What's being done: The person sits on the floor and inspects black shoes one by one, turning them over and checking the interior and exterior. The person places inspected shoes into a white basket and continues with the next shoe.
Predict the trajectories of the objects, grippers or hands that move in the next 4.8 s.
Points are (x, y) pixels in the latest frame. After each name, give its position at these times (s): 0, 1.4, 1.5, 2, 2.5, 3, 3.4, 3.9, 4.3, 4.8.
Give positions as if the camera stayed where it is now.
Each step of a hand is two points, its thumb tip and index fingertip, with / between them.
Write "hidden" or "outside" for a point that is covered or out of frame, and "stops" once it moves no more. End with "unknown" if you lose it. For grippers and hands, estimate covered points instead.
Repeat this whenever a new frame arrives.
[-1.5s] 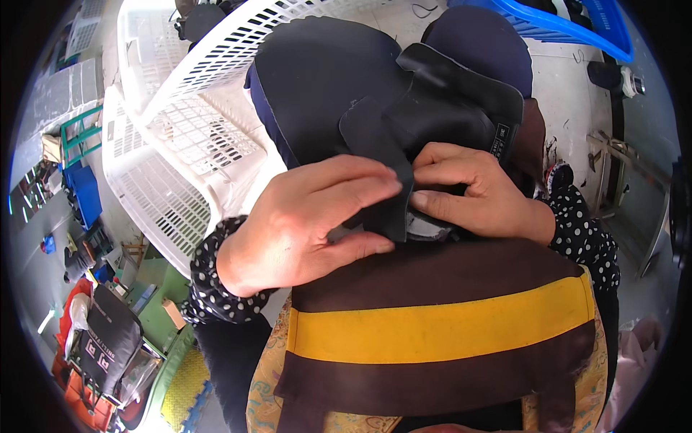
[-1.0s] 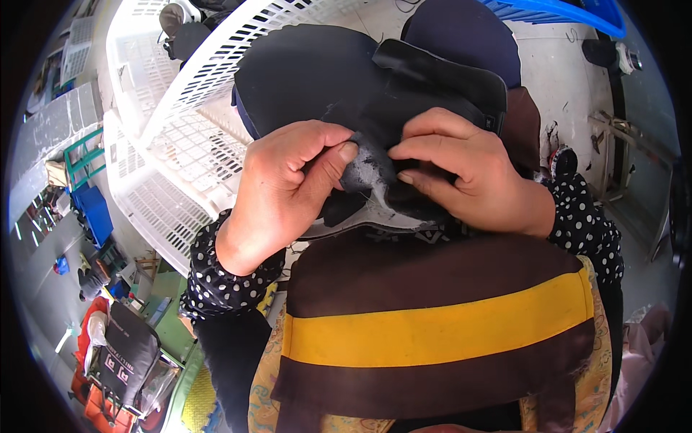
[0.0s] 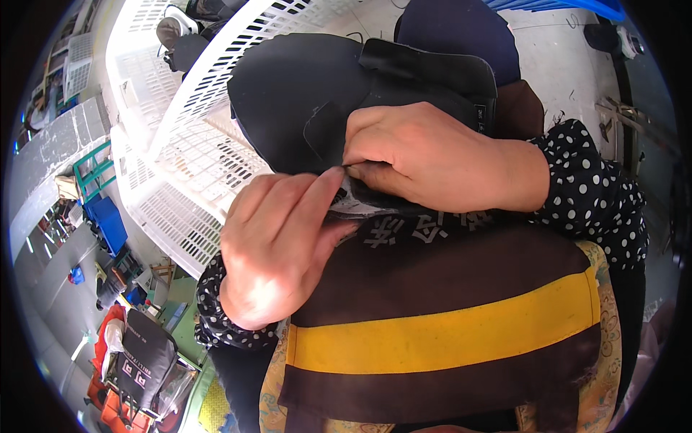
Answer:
left hand: (328, 224)/(331, 175) (344, 214)/(356, 187) (345, 214)/(356, 186) (351, 222)/(367, 198) (350, 221)/(361, 188) (346, 220)/(353, 185) (351, 215)/(356, 185) (356, 213)/(366, 196) stops
right hand: (364, 172)/(368, 169) (360, 179)/(370, 172) (362, 179)/(372, 172) (354, 172)/(362, 164) (367, 152)/(363, 153) (355, 166)/(360, 160) (358, 169)/(368, 165) (357, 170)/(365, 169) (361, 181)/(369, 175) (369, 181)/(380, 175)

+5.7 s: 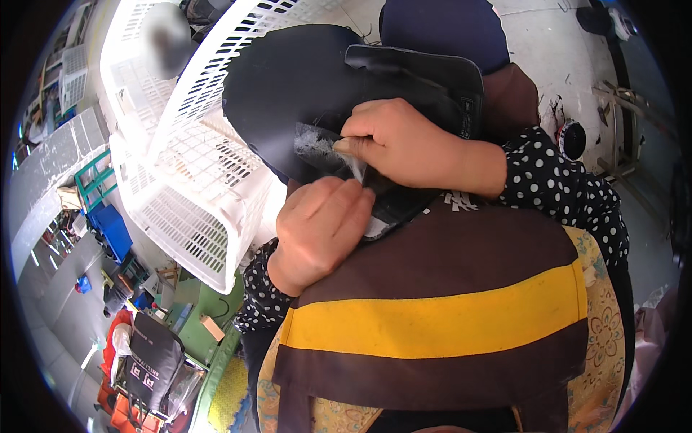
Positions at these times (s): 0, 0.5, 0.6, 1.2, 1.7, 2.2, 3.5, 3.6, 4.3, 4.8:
black leather shoe upper: (348, 114) (346, 106) (346, 107) (350, 103) (350, 104) (344, 99) (352, 101) (350, 102) (355, 110) (356, 114)
left hand: (352, 210)/(365, 193) (337, 200)/(349, 175) (339, 196)/(351, 173) (359, 194)/(363, 174) (360, 201)/(369, 183) (350, 193)/(363, 172) (326, 170)/(350, 126) (332, 164)/(349, 127) (329, 98)/(311, 91) (339, 73)/(320, 67)
right hand: (340, 150)/(351, 150) (348, 155)/(346, 143) (348, 153)/(347, 144) (344, 139)/(347, 136) (340, 135)/(344, 129) (336, 125)/(340, 117) (385, 70)/(379, 86) (387, 99)/(391, 119) (407, 194)/(389, 178) (405, 206)/(403, 196)

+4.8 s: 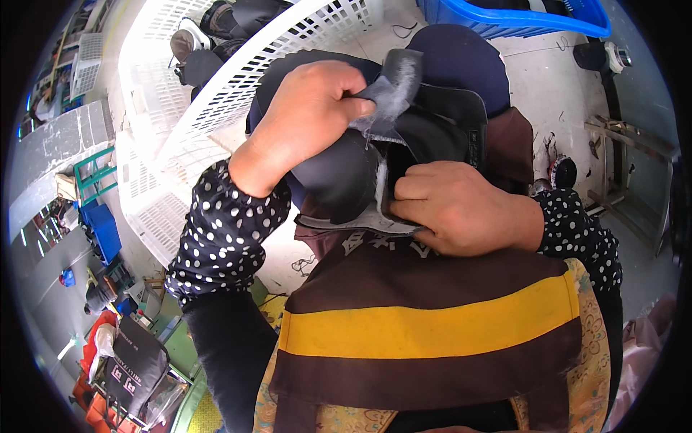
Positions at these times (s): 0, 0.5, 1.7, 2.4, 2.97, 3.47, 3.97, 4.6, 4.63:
black leather shoe upper: (378, 143) (383, 142) (367, 133) (362, 147) (373, 131) (386, 137) (393, 144) (399, 146) (400, 145)
left hand: (366, 105)/(350, 97) (358, 130)/(361, 121) (307, 168)/(311, 145) (322, 169)/(329, 128) (299, 132)/(285, 114) (336, 151)/(383, 134) (363, 164)/(377, 153) (371, 155)/(378, 152) (369, 156)/(377, 153)
right hand: (416, 229)/(414, 219) (418, 231)/(418, 217) (423, 102)/(422, 98) (411, 223)/(416, 210) (432, 223)/(405, 194) (442, 229)/(416, 205) (449, 232)/(423, 207) (453, 232)/(423, 215) (454, 231)/(423, 213)

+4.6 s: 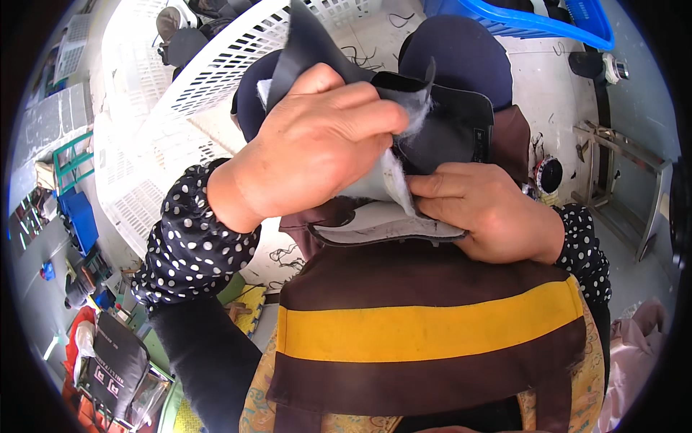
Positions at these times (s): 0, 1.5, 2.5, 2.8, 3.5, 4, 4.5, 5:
black leather shoe upper: (402, 135) (402, 159) (406, 146) (395, 161) (396, 178) (424, 129) (527, 33) (521, 31)
left hand: (369, 145)/(380, 142) (385, 278)/(386, 206) (369, 181)/(397, 170) (355, 225)/(379, 214) (347, 272)/(381, 249) (369, 200)/(390, 177) (496, 54)/(512, 54) (468, 49)/(490, 48)
right hand: (452, 228)/(422, 209) (483, 245)/(452, 212) (478, 244)/(450, 210) (483, 253)/(455, 218) (468, 252)/(430, 223) (491, 222)/(451, 193) (541, 108)/(535, 71) (526, 109)/(518, 70)

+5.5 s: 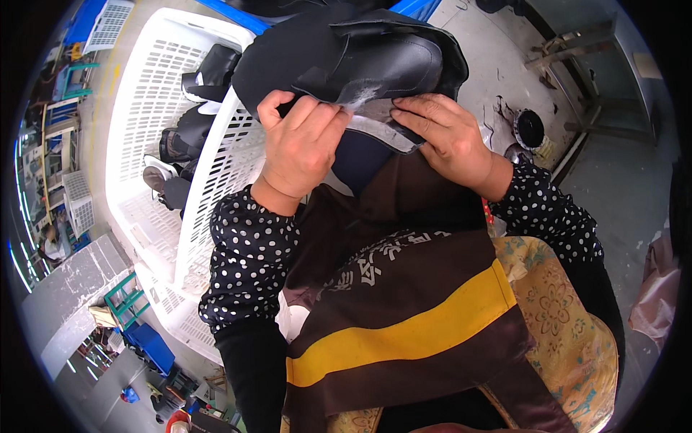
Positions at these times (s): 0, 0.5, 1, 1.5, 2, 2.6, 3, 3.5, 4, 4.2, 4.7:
black leather shoe upper: (357, 70) (357, 72) (355, 78) (357, 66) (301, 276) (316, 225) (314, 228) stops
left hand: (333, 118)/(345, 113) (326, 123)/(342, 113) (323, 135)/(325, 122) (304, 112)/(303, 98) (267, 242)/(257, 241) (267, 187)/(271, 182) (267, 195)/(270, 187) (268, 198)/(270, 192) (268, 200)/(271, 194) (267, 200)/(272, 192) (281, 211)/(284, 192)
right hand: (419, 137)/(396, 112) (415, 140)/(389, 119) (414, 132)/(390, 115) (412, 125)/(386, 108) (356, 261)/(337, 247) (315, 185)/(301, 158) (314, 193)/(294, 164) (304, 190)/(290, 171) (308, 191)/(293, 170) (315, 190)/(298, 166) (311, 183)/(296, 162)

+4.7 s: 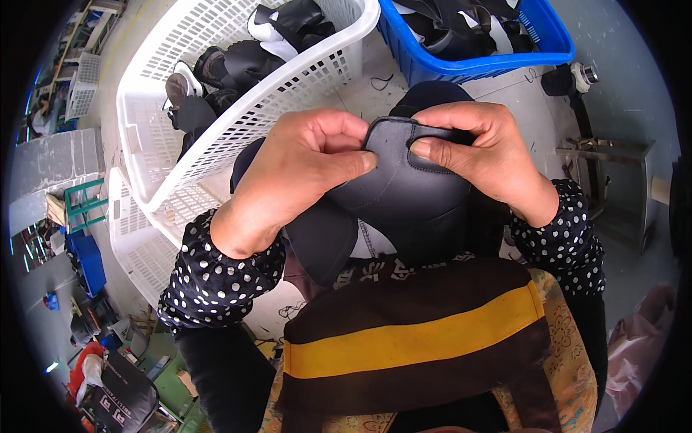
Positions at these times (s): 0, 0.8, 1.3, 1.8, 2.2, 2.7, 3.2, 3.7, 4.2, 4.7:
black leather shoe upper: (395, 197) (397, 198) (395, 198) (396, 198) (394, 198) (394, 195) (389, 202) (380, 189) (383, 196) (383, 197)
left hand: (366, 162)/(379, 146) (366, 165)/(371, 145) (359, 143)/(361, 134) (367, 143)/(369, 134) (367, 143)/(372, 134) (375, 151)/(382, 136) (353, 187)/(338, 171) (343, 168)/(320, 166) (347, 178)/(326, 176) (352, 173)/(330, 178)
right hand: (416, 149)/(408, 124) (412, 150)/(404, 131) (410, 149)/(402, 133) (409, 151)/(404, 136) (408, 153)/(399, 130) (408, 149)/(403, 129) (421, 150)/(439, 146) (418, 131)/(440, 131) (416, 147)/(426, 139) (413, 145)/(422, 139)

